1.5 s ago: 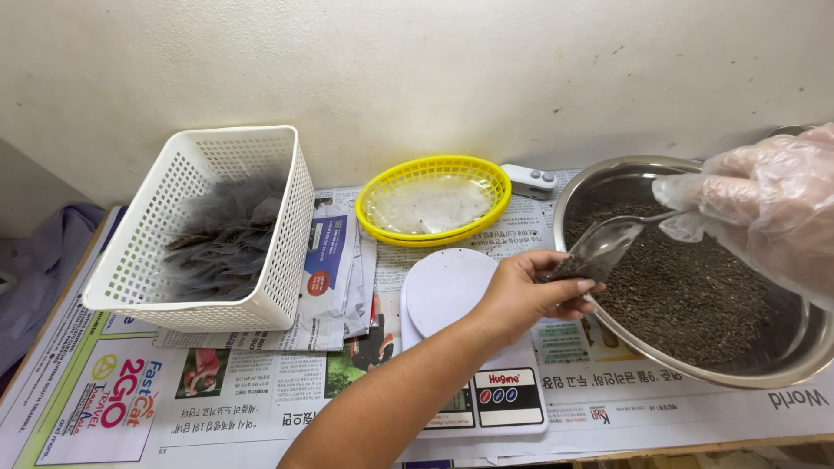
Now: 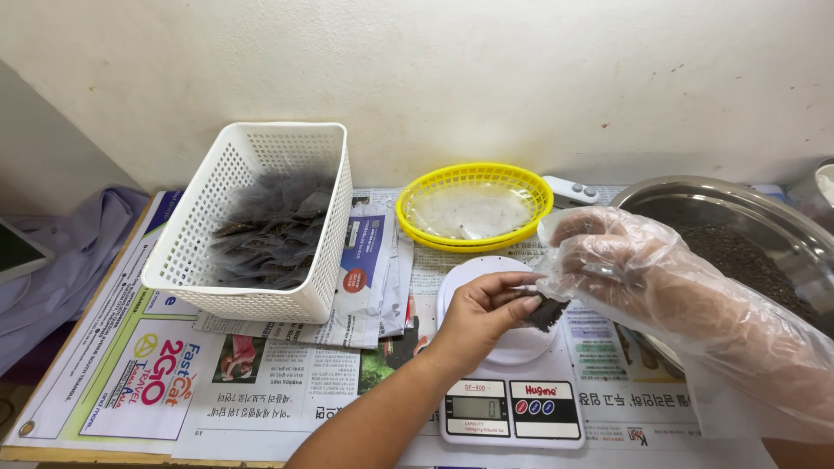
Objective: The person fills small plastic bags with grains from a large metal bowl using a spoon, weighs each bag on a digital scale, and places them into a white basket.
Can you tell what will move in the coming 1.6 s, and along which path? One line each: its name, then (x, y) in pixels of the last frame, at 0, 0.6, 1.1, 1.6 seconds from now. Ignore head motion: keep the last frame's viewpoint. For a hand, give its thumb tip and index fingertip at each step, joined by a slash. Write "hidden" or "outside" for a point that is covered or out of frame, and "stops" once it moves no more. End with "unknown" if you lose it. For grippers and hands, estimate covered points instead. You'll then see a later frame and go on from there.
small plastic bag of grains: (547, 304) (552, 324) (527, 302) (535, 312)
metal spoon: hidden (759, 313) (670, 290) (688, 258)
left hand: (533, 303)/(536, 276) (552, 340)/(559, 314) (532, 327)/(532, 271) (532, 323)/(544, 284)
right hand: (568, 250)/(557, 233) (564, 284)/(569, 282) (677, 293)/(703, 294) (703, 233)/(691, 239)

